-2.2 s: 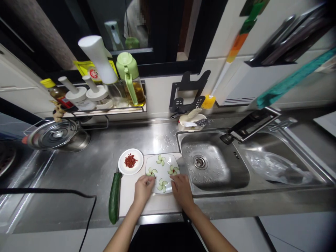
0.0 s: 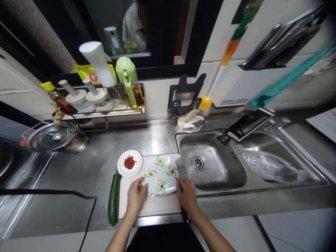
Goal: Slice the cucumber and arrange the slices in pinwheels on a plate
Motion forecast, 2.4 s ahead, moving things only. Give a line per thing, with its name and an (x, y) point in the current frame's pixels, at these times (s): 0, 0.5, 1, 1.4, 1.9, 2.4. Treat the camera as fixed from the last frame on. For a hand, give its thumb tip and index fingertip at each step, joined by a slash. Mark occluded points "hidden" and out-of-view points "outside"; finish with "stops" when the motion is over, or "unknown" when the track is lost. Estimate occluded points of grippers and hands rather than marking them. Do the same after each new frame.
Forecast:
white square plate with cucumber pinwheels: (161, 174) (162, 175) (162, 175) (161, 174) (157, 176) (156, 181)
small red chili piece: (162, 186) (162, 186) (162, 187) (161, 185) (157, 190) (156, 196)
left hand: (146, 184)/(144, 179) (150, 188)/(146, 182) (152, 188)/(149, 181) (151, 187)/(148, 180) (145, 192)/(142, 183) (142, 199)/(140, 188)

